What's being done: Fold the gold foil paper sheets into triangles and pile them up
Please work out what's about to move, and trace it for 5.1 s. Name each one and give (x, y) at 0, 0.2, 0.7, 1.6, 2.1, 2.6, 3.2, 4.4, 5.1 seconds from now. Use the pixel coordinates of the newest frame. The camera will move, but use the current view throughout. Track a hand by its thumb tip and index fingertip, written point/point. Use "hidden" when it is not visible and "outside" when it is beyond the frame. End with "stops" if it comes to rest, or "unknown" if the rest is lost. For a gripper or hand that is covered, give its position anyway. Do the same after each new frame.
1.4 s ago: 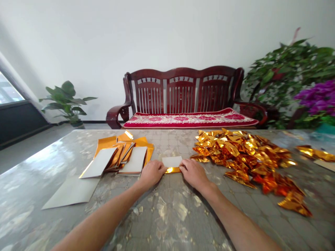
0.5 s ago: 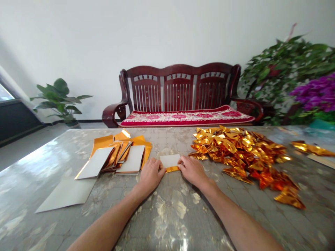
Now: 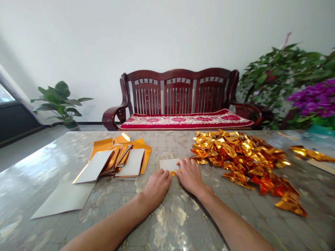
gold foil paper sheet: (170, 167) (170, 167) (174, 168) (174, 170) (173, 170) (173, 170) (171, 169) (172, 174) (171, 169)
left hand: (168, 182)/(170, 181) (167, 184)/(170, 183) (167, 172)/(170, 168) (166, 172)/(170, 163) (166, 172)/(170, 163) (172, 186)/(178, 183) (174, 185)/(173, 182) (164, 185)/(169, 178) (168, 172)/(165, 177)
right hand: (177, 170)/(179, 165) (179, 168)/(178, 165) (178, 177)/(174, 180) (180, 168)/(172, 168) (178, 168)/(172, 170) (177, 171)/(174, 171) (177, 170)/(173, 170) (180, 180)/(177, 175) (179, 172)/(180, 171)

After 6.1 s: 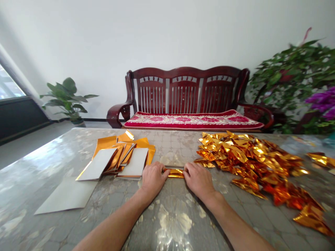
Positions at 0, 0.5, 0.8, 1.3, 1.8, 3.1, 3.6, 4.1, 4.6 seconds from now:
left hand: (168, 170)/(164, 173) (168, 169)/(164, 172) (167, 169)/(163, 172) (167, 169)/(163, 172) (167, 170)/(162, 171) (172, 178)/(177, 175) (177, 188)/(180, 175) (175, 194)/(176, 176) (174, 197)/(173, 177)

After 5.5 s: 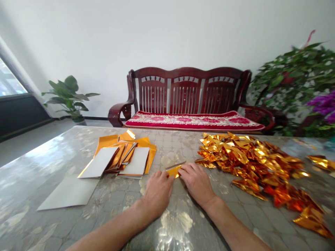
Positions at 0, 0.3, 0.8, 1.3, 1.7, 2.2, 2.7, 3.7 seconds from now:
left hand: (170, 183)/(173, 181) (160, 174)/(167, 174) (161, 174)/(170, 171) (170, 174)/(173, 176) (167, 173)/(173, 173) (168, 173)/(170, 176) stops
right hand: (181, 175)/(179, 174) (177, 175)/(178, 178) (179, 173)/(180, 177) (175, 175)/(176, 177) (178, 173)/(178, 175) (176, 171)/(177, 175) (177, 169)/(178, 173) (182, 173)/(174, 168)

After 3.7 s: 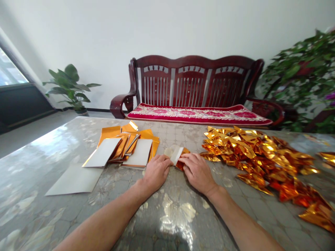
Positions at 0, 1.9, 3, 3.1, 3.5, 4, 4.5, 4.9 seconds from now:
left hand: (169, 166)/(173, 166) (170, 171)/(174, 168) (171, 162)/(168, 166) (171, 162)/(168, 166) (171, 162)/(168, 165) (170, 162)/(167, 163) stops
right hand: (186, 166)/(178, 161) (176, 170)/(176, 168) (185, 159)/(187, 164) stops

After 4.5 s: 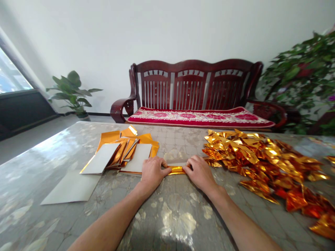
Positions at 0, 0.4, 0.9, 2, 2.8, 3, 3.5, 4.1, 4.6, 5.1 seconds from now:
left hand: (170, 168)/(166, 168) (170, 169)/(166, 168) (168, 169)/(167, 169) (168, 171)/(167, 168) (172, 172)/(175, 168) (178, 179)/(185, 174) (179, 189)/(183, 174) (178, 190)/(178, 176) (175, 180)/(181, 182) (175, 175)/(173, 178)
right hand: (185, 165)/(188, 169) (185, 164)/(188, 169) (187, 163)/(189, 169) (188, 166)/(189, 170) (187, 166)/(189, 169) (188, 166)/(189, 169) (190, 165)/(193, 164) (190, 166)/(194, 162) (184, 174)/(183, 175) (185, 169)/(185, 173)

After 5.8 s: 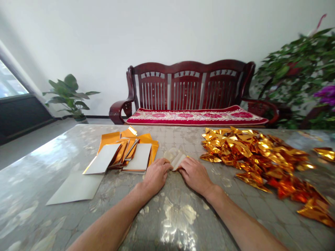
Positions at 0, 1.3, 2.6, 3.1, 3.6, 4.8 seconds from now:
left hand: (164, 170)/(173, 170) (166, 169)/(170, 168) (172, 168)/(170, 170) stops

